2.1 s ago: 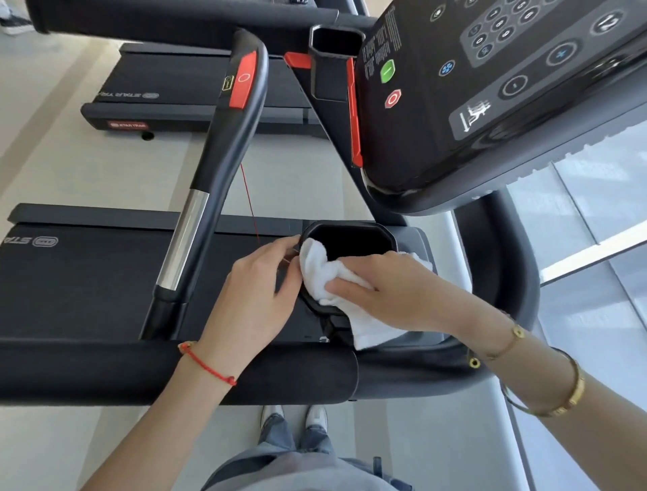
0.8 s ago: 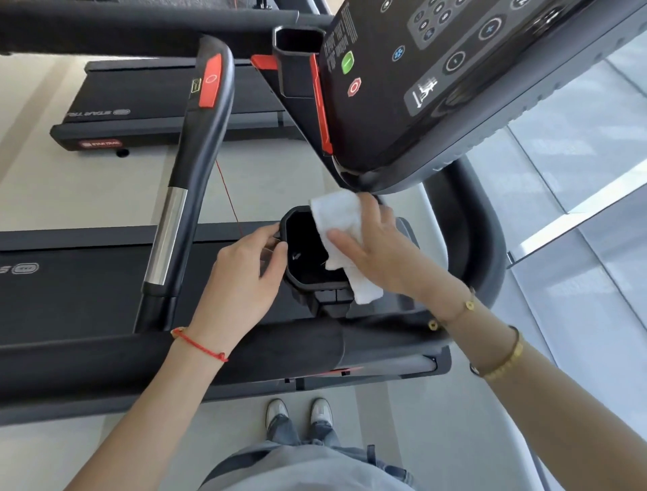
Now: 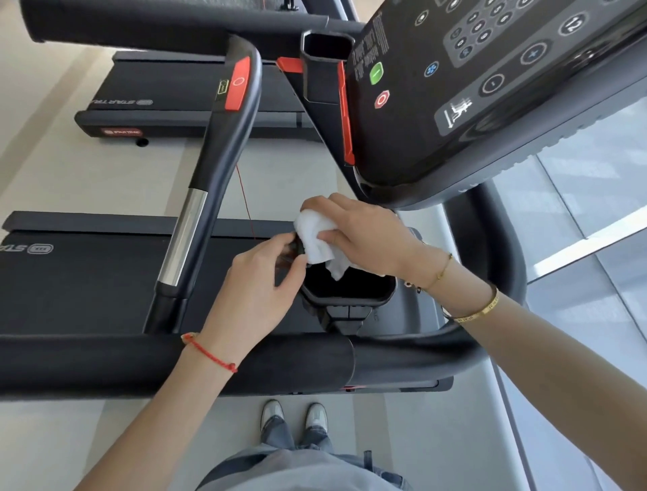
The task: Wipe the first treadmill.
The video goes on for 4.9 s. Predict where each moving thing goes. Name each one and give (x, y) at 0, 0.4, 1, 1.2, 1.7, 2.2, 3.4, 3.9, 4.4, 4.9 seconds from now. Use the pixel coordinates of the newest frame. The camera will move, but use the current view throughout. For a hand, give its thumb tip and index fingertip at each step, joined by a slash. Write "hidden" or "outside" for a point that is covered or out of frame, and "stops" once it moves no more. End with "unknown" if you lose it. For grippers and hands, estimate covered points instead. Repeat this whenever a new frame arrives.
white cleaning cloth: (321, 238) (362, 253) (373, 265) (375, 284) (339, 305) (350, 363) (145, 373) (129, 373) (61, 367) outside
left hand: (304, 257)/(305, 235) (304, 257)/(306, 231) (303, 258)/(305, 233) (294, 272)/(298, 241) (274, 290)/(280, 262) (256, 338)/(267, 307) outside/(15, 340) outside/(7, 339) outside outside
right hand: (319, 227)/(304, 202) (362, 252)/(371, 205) (379, 265)/(390, 242) (384, 296)/(385, 259) (342, 318)/(314, 285) (354, 382)/(325, 337) (118, 380)/(137, 328) (105, 375)/(123, 327) (26, 377)/(54, 325) outside

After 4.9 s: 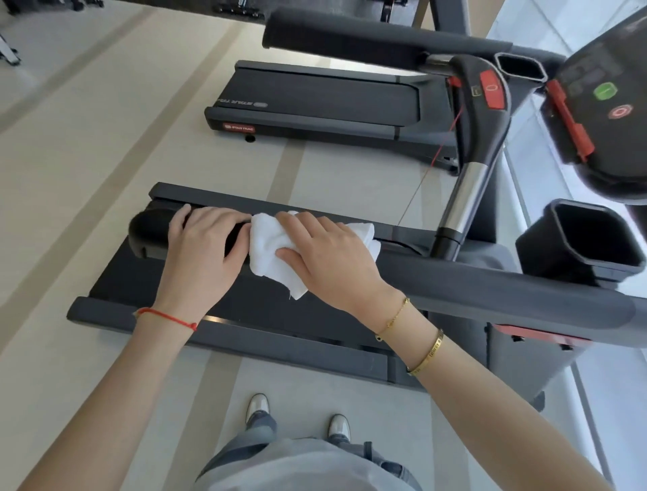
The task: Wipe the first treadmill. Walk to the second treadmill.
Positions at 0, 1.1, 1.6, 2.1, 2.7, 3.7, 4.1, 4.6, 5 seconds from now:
white cleaning cloth: (293, 249) (90, 249) (16, 358) outside outside outside outside outside outside
left hand: (243, 227)/(246, 225) (1, 308)/(1, 286) outside outside outside outside outside outside outside
right hand: (282, 244)/(285, 217) (88, 269)/(52, 247) (18, 363)/outside outside outside outside outside outside outside

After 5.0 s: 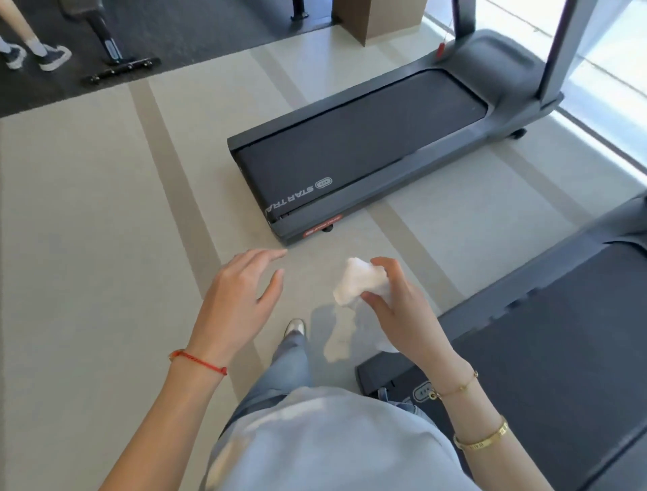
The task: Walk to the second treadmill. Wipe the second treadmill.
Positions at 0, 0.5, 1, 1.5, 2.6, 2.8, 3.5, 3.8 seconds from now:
white cleaning cloth: (362, 285) (417, 145) (502, 104) (633, 69) outside outside outside outside
left hand: (276, 273)/(282, 256) (363, 100)/(372, 95) (479, 58)/(488, 58) (627, 31)/(638, 33) outside outside outside outside
right hand: (365, 291)/(372, 266) (412, 150)/(426, 135) (503, 105)/(521, 96) (636, 68)/outside outside outside outside outside

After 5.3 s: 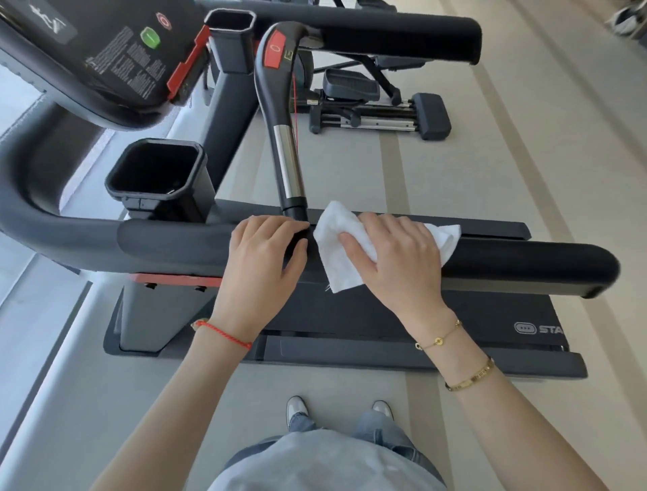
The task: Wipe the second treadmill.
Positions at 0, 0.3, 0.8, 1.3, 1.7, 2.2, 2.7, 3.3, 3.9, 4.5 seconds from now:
white cleaning cloth: (362, 245) (451, 248) (564, 254) (574, 256) (593, 255) (580, 255) (528, 256) (323, 246) (162, 235) (194, 172)
left hand: (299, 244)/(302, 229) (380, 245)/(382, 236) (496, 244)/(488, 239) (496, 235)/(479, 250) (493, 234)/(477, 251) (492, 234)/(477, 252) (452, 234)/(448, 234) (236, 227)/(242, 224) (95, 224)/(111, 219) (79, 160)/(88, 150)
right hand: (351, 229)/(368, 230) (448, 230)/(455, 238) (573, 237)/(580, 255) (586, 239)/(578, 249) (600, 234)/(582, 236) (582, 235)/(572, 249) (528, 241)/(517, 238) (306, 241)/(320, 219) (136, 232)/(172, 208) (184, 150)/(207, 162)

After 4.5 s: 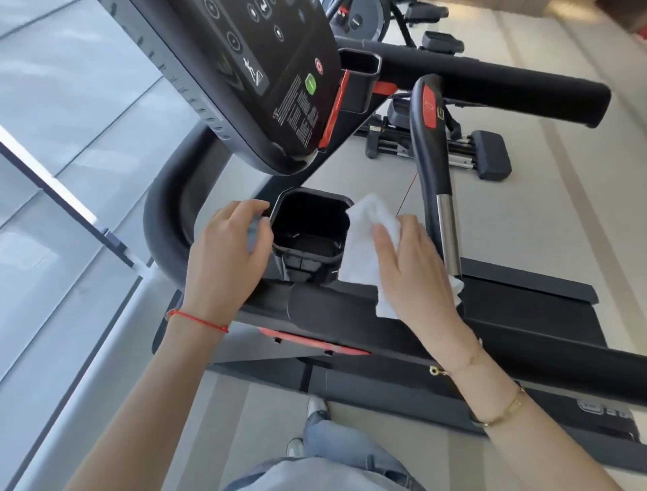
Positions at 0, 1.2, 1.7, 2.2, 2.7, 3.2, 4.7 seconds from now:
white cleaning cloth: (376, 248) (337, 213) (337, 210) (345, 231) (342, 219) (305, 200) (301, 198)
left hand: (261, 219)/(265, 206) (273, 211)/(275, 197) stops
right hand: (379, 228)/(385, 236) (334, 197)/(333, 191) (331, 195)/(339, 202) (339, 212)/(354, 214) (337, 203)/(347, 205) (299, 192)/(310, 187) (300, 198)/(302, 182)

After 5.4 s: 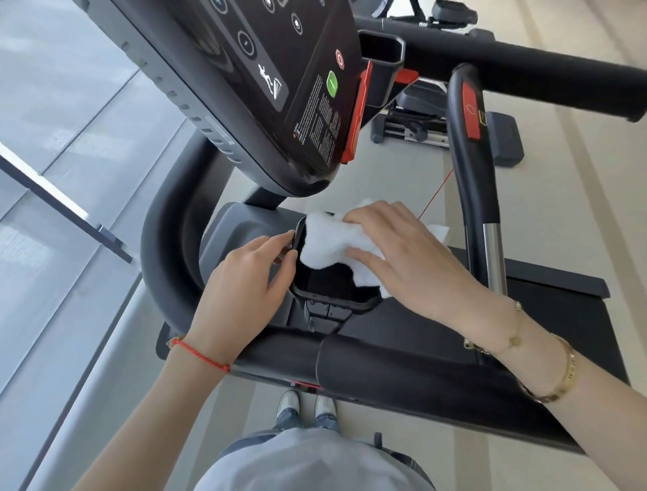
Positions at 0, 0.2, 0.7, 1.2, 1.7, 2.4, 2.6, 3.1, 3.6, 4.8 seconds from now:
white cleaning cloth: (346, 243) (340, 262) (334, 266) (337, 272) (329, 271) (326, 275) (328, 271) (326, 283) (342, 289) (379, 250)
left hand: (294, 254)/(297, 231) (291, 255)/(297, 234) (287, 253)/(296, 233) (287, 254)/(296, 234) (287, 255)/(296, 233) (286, 256)/(295, 235) (282, 258)/(293, 236) (275, 265)/(289, 242) (274, 264)/(288, 242) (300, 251)/(296, 219)
right hand: (350, 247)/(345, 224) (333, 266)/(327, 239) (316, 278)/(317, 274) (323, 280)/(319, 274) (332, 263)/(332, 267) (319, 273)/(328, 283) (324, 250)/(305, 248) (338, 307)/(302, 280) (347, 316)/(315, 285) (363, 244)/(361, 213)

